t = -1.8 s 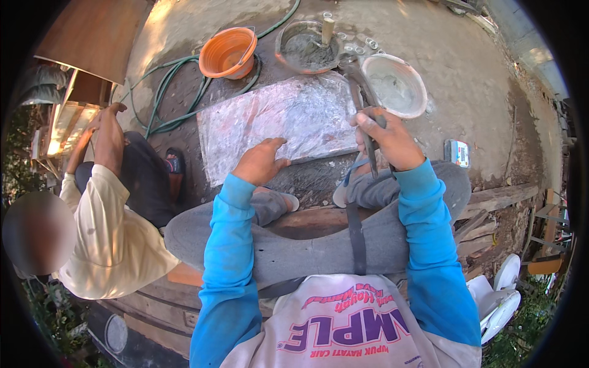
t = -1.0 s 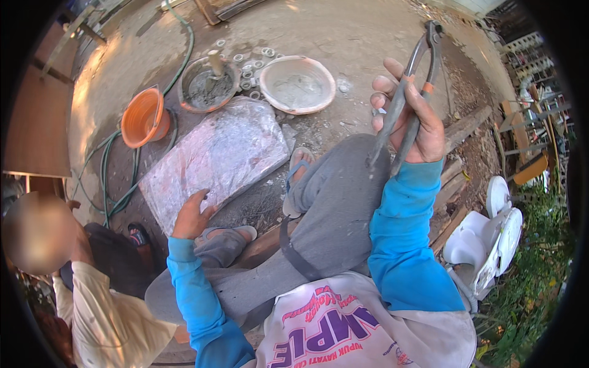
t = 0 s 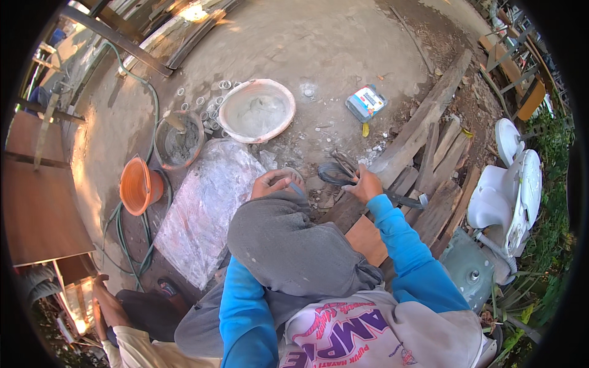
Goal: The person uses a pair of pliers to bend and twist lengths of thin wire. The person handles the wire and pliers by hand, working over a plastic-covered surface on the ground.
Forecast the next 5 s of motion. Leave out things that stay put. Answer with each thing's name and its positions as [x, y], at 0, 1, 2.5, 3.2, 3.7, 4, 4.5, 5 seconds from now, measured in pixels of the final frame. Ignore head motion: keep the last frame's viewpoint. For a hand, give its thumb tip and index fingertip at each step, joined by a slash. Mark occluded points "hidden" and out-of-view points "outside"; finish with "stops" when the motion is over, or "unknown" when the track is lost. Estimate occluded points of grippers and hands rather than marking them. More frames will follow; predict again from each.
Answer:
metal pincer pliers: [347, 166] [332, 163] [324, 181] [317, 179] [356, 182] [375, 184] [374, 108] [167, 231]
coil of dark wire: [345, 178] [328, 181] [314, 185] [286, 174] [285, 168] hidden hidden hidden
length of thin wire: hidden hidden hidden [231, 166] [183, 181] [127, 204] [117, 239] [144, 243]
left hand: [287, 180]/[287, 175] [303, 184]/[299, 180] [273, 175]/[267, 174] [225, 162]/[218, 161] [115, 172]/[113, 174] [69, 205]/[68, 205] [102, 245]/[99, 239] [147, 249]/[146, 237]
right hand: [346, 187]/[358, 174] [328, 190]/[343, 176] [330, 194]/[339, 184] [326, 198]/[331, 182] [344, 199]/[350, 185] [376, 199]/[382, 185] [365, 132]/[367, 124] [182, 250]/[172, 232]

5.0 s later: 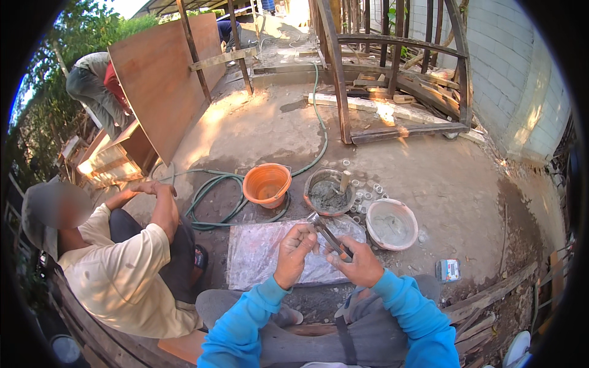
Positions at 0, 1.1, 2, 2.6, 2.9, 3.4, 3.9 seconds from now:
metal pincer pliers: [333, 240] [383, 221] [304, 311] [335, 252] [326, 269] [358, 233] [344, 241]
length of thin wire: [311, 230] [324, 271] [317, 254] [319, 264] [318, 258] [316, 248] [317, 238]
left hand: [312, 235]/[316, 229] [320, 275]/[326, 274] [312, 242]/[319, 241] [327, 263]/[332, 262] [327, 270]/[330, 271] [312, 247]/[315, 251] [301, 238]/[305, 240]
right hand: [332, 259]/[333, 245] [384, 233]/[388, 216] [317, 311]/[308, 300] [345, 257]/[339, 238] [346, 269]/[336, 251] [356, 240]/[359, 229] [339, 257]/[337, 251]

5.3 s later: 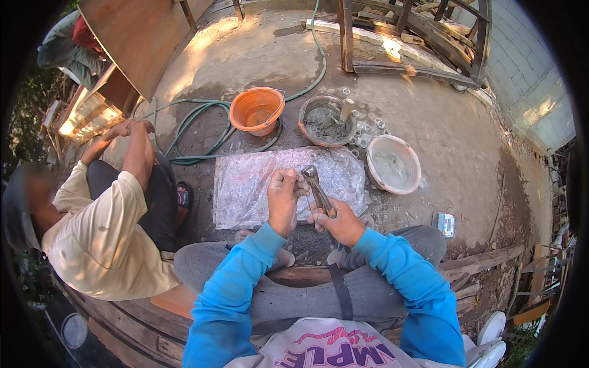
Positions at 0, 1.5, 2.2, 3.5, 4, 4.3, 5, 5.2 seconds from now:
metal pincer pliers: [320, 196] [321, 201] [325, 202] [309, 214] [308, 213] [311, 214] [311, 210] [311, 202]
length of thin wire: [302, 191] [303, 189] [306, 191] [274, 169] [277, 171] [281, 174] [276, 175] [253, 168]
left hand: [290, 168]/[296, 175] [291, 182]/[302, 180] [298, 182]/[304, 182] [269, 157]/[269, 155] [273, 159]/[272, 160] [274, 161]/[274, 157] [265, 162]/[264, 161] [236, 161]/[238, 158]
right hand: [315, 216]/[311, 208] [314, 221]/[310, 217] [315, 221]/[311, 216] [307, 228]/[307, 224] [306, 227]/[305, 222] [300, 237]/[311, 227] [300, 224]/[311, 219] [301, 219]/[312, 216]

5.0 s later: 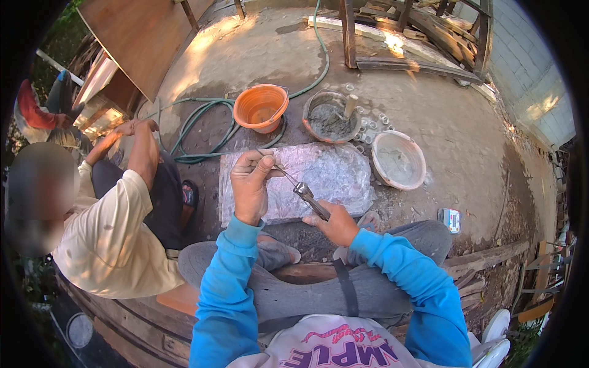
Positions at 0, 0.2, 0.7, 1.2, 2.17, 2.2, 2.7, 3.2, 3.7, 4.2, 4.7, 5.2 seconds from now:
metal pincer pliers: [316, 206] [316, 197] [332, 181] [342, 179] [338, 190] [331, 195] [324, 200] [350, 187] [351, 185] [352, 185] [353, 185] [348, 192]
length of thin wire: [281, 171] [257, 163] [296, 187] [325, 204] [313, 186] [306, 192] [317, 192] [328, 192] [327, 189] [331, 190] [335, 193] [297, 173]
left hand: [269, 158]/[268, 157] [240, 158]/[242, 155] [326, 262]/[330, 256] [327, 228]/[321, 220] [315, 194]/[319, 195] [314, 196]/[318, 196] [315, 202]/[316, 202] [322, 187]/[332, 195] [319, 184]/[332, 201] [327, 191]/[333, 201] [333, 193]/[338, 204] [297, 168]/[306, 170]
right hand: [305, 219]/[316, 215] [306, 214]/[317, 212] [317, 203]/[332, 202] [323, 195]/[335, 196] [338, 194]/[336, 172] [337, 197]/[333, 174] [333, 207]/[329, 196] [337, 191]/[333, 191] [337, 185]/[334, 188] [336, 189]/[331, 189] [339, 186]/[338, 186] [340, 184]/[336, 185]

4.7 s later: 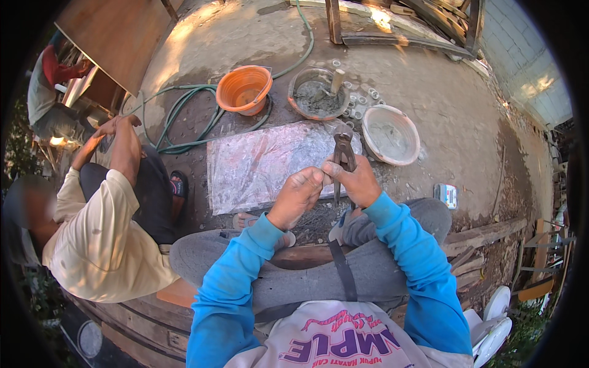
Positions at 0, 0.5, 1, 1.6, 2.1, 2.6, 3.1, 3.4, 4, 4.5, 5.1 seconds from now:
metal pincer pliers: [343, 164] [338, 170] [305, 190] [296, 189] [295, 185] [296, 187] [300, 187] [296, 187] [299, 189] [320, 162] [301, 182]
length of thin wire: [324, 173] [281, 154] [258, 150] [259, 139] [259, 140] [259, 142] [264, 142] [228, 137] [282, 193] [267, 152] [274, 172]
left hand: [321, 173]/[328, 184] [281, 149]/[291, 150] [247, 139]/[256, 136] [259, 142]/[268, 141] [258, 143]/[267, 141] [261, 144]/[269, 142] [265, 146]/[273, 143] [235, 143]/[243, 138] [289, 190]/[292, 195] [271, 160]/[279, 165] [269, 167]/[277, 164]
right hand: [328, 165]/[327, 165] [329, 163]/[325, 164] [302, 212]/[298, 203] [300, 209]/[300, 197] [301, 206]/[300, 188] [299, 206]/[299, 188] [294, 205]/[306, 205] [292, 205]/[303, 206] [296, 207]/[300, 204] [316, 178]/[321, 184] [297, 200]/[299, 192]

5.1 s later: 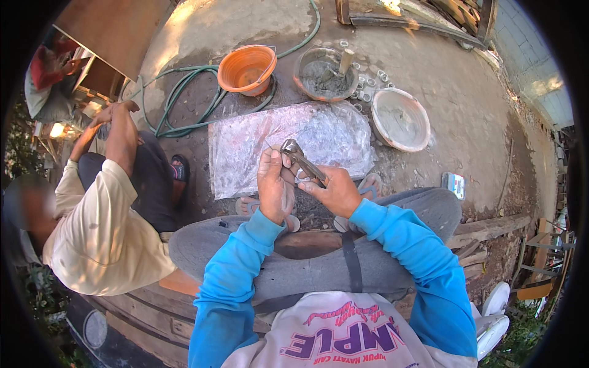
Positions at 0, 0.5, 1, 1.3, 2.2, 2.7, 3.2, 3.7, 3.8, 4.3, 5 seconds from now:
metal pincer pliers: [308, 167] [320, 157] [340, 146] [346, 147] [312, 173] [304, 182] [307, 180] [308, 177] [306, 178] [319, 199] [412, 127]
length of thin wire: [279, 156] [292, 148] [317, 159] [324, 162] [263, 150] [251, 141] [261, 139] [264, 142] [255, 139] [258, 128] hidden
left hand: [274, 151]/[282, 148] [296, 148]/[284, 134] [312, 164]/[314, 160] [319, 164]/[323, 164] [254, 136]/[259, 134] [252, 141]/[256, 138] [260, 139]/[265, 137] [260, 138]/[265, 137] [247, 136]/[252, 133] [260, 133]/[266, 133] [300, 181]/[298, 163]
right hand: [304, 187]/[305, 177] [316, 179]/[318, 173] [325, 164]/[325, 161] [330, 158]/[326, 156] [311, 187]/[316, 191] [308, 195]/[308, 186] [305, 199]/[321, 186] [308, 190]/[323, 184] [308, 193]/[322, 190] [337, 202]/[337, 200] [411, 138]/[408, 136]

